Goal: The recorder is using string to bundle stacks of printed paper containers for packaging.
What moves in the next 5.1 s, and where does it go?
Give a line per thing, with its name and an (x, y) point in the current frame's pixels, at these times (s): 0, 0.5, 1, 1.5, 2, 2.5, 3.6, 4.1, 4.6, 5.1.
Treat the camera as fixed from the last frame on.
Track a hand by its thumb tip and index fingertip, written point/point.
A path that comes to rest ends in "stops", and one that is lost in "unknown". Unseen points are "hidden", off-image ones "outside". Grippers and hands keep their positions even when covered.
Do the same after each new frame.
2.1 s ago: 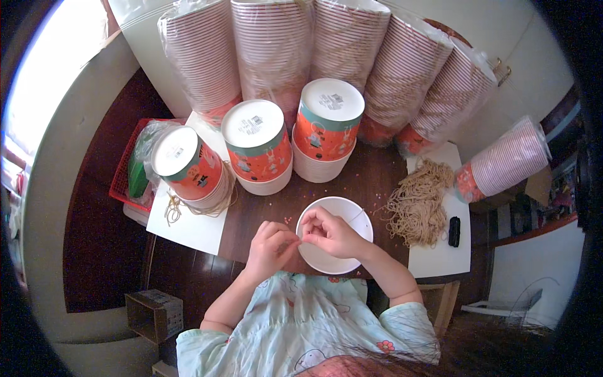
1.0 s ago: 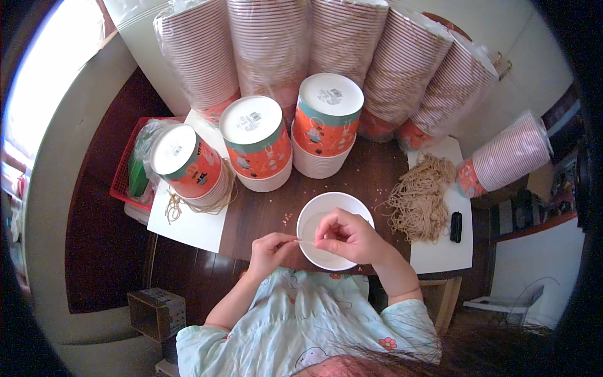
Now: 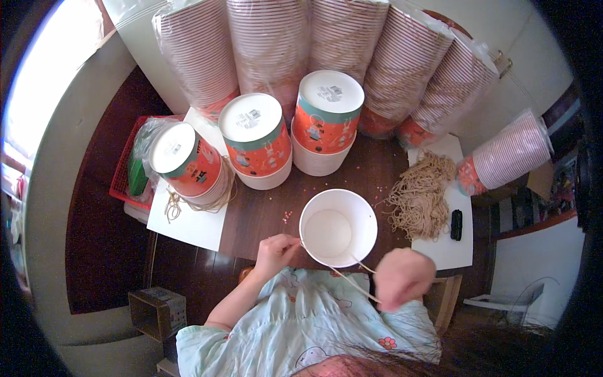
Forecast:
orange printed paper bucket: (338, 228) (354, 242) (355, 239) (358, 210) (353, 213) (355, 206) (358, 208) stops
piece of tan twine: (353, 283) (394, 255) (387, 246) (390, 240) (360, 228) (361, 229) (365, 227) (365, 226) (366, 223) (365, 205)
left hand: (297, 245)/(296, 242) (322, 274)/(325, 266) (352, 204)/(350, 195) (323, 212)/(317, 211) (318, 217)/(312, 217) (318, 223)/(316, 221) (321, 228)/(318, 225) (322, 228)/(318, 225) (320, 228)/(319, 223) (322, 228)/(323, 223)
right hand: (391, 308)/(387, 306) (445, 252)/(430, 253) (398, 214)/(393, 208) (342, 215)/(342, 212) (325, 223)/(329, 210) (325, 220)/(327, 217) (328, 222)/(331, 220) (327, 224)/(330, 223) (328, 221)/(330, 217) (330, 220)/(330, 214)

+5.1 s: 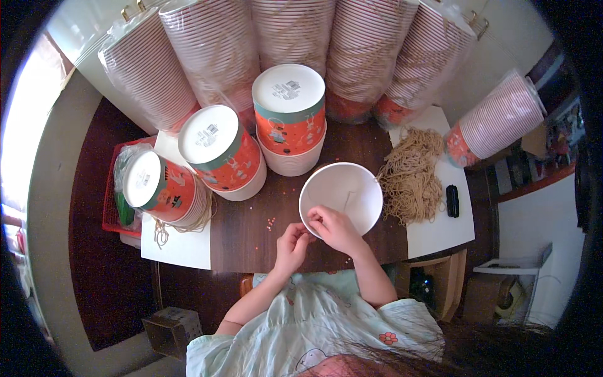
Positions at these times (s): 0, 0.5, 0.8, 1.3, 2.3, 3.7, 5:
orange printed paper bucket: (341, 200) (332, 197) (320, 198) stops
piece of tan twine: (348, 200) (338, 198) (309, 225) (302, 221) (299, 215) (293, 225) (292, 215)
left hand: (307, 231)/(307, 224) (304, 231)/(304, 230) (284, 240)/(286, 238) (271, 227)/(272, 230) (294, 219)/(294, 217) (289, 231)/(285, 227) (290, 222)/(287, 207)
right hand: (312, 222)/(312, 216) (310, 224)/(308, 217) (316, 226)/(313, 217) (317, 221)/(312, 216) (308, 218)/(306, 214) (297, 219)/(300, 216) (297, 220)/(299, 215)

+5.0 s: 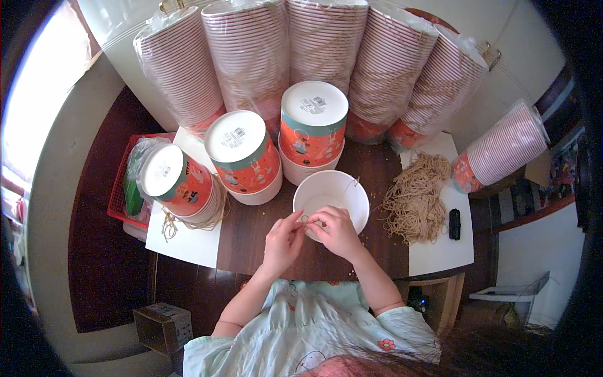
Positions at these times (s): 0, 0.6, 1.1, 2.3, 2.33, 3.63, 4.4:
left hand: (302, 228)/(301, 214) (298, 229)/(296, 210) (300, 230)/(298, 209) (295, 237)/(296, 228) (297, 238)/(298, 228) (303, 229)/(301, 221) (299, 237)/(297, 232)
right hand: (309, 227)/(311, 223) (312, 226)/(314, 221) (309, 232)/(311, 226) (313, 226)/(313, 225) (313, 226)/(313, 225) (315, 223)/(317, 222) (319, 220)/(324, 203)

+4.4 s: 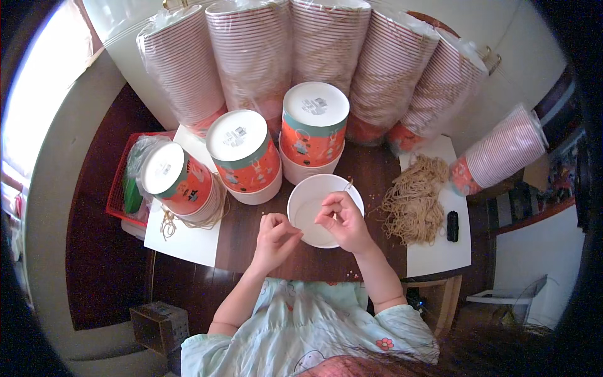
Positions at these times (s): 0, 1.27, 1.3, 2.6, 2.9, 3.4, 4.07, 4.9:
orange printed paper bucket: (325, 210) (324, 210) (325, 209) (150, 159) (165, 168) (171, 178) (176, 177) (176, 177)
orange printed paper bucket: (242, 151) (242, 151) (242, 151) (242, 151) (242, 151) (242, 151) (241, 138) (317, 219)
piece of tan twine: (313, 224) (326, 220) (327, 220) (170, 219) (182, 223) (193, 228) hidden hidden
left hand: (299, 237)/(297, 232) (295, 238)/(293, 236) (295, 237)/(294, 236) (144, 189)/(142, 192) (157, 200)/(153, 191) (168, 189)/(155, 172) (178, 190)/(173, 179) (277, 219)/(275, 204)
right hand: (319, 220)/(324, 203) (344, 206)/(350, 199) (343, 207)/(350, 200) (192, 230)/(188, 227) (204, 238)/(197, 233) (220, 209)/(213, 200) (240, 154)/(246, 141) (356, 218)/(350, 219)

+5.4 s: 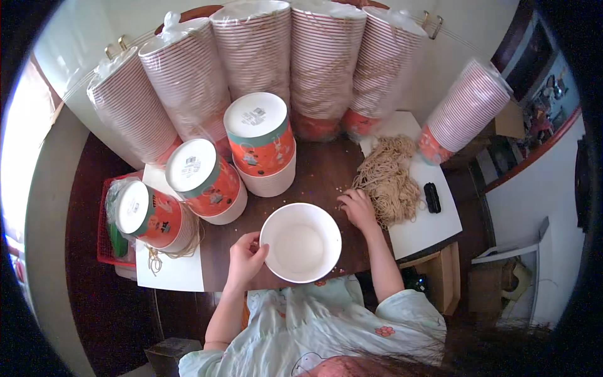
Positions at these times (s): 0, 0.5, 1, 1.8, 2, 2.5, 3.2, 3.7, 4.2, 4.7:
piece of tan twine: hidden (336, 192) (337, 215) (337, 222) (333, 220) stops
left hand: (266, 245)/(262, 236) (270, 245)/(264, 235) (281, 249)/(291, 254) (270, 254)/(269, 251) (264, 247)/(264, 240) (267, 248)/(269, 241) (269, 250)/(268, 243) (268, 252)/(266, 245) (265, 250)/(263, 245) (271, 251)/(272, 253)
right hand: (344, 205)/(344, 200) (338, 193)/(340, 191) (298, 249)/(295, 243) (280, 247)/(281, 244) (278, 242)/(279, 239) (276, 240)/(278, 237) (274, 242)/(276, 238) (274, 244)/(275, 240) (277, 240)/(274, 237) (274, 252)/(272, 241)

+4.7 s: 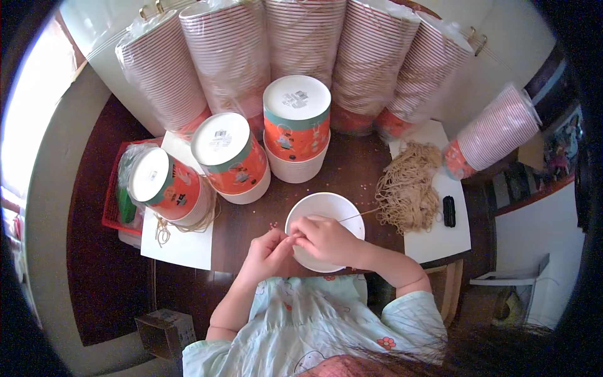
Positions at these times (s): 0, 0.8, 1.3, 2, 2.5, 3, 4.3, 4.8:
piece of tan twine: (356, 216) (360, 221) (335, 225) (287, 227) (290, 231) stops
left hand: (291, 240)/(292, 242) (267, 236)/(268, 239) (256, 235)/(255, 237) (288, 232)/(285, 229) (282, 229)/(282, 223) (281, 235)/(284, 228) (284, 240)/(285, 231) (283, 238)/(283, 233)
right hand: (296, 241)/(297, 231) (301, 256)/(302, 248) (364, 232)/(363, 223) (291, 233)/(284, 217) (296, 230)/(295, 229) (298, 232)/(298, 230) (295, 232)/(295, 230) (293, 233)/(293, 231)

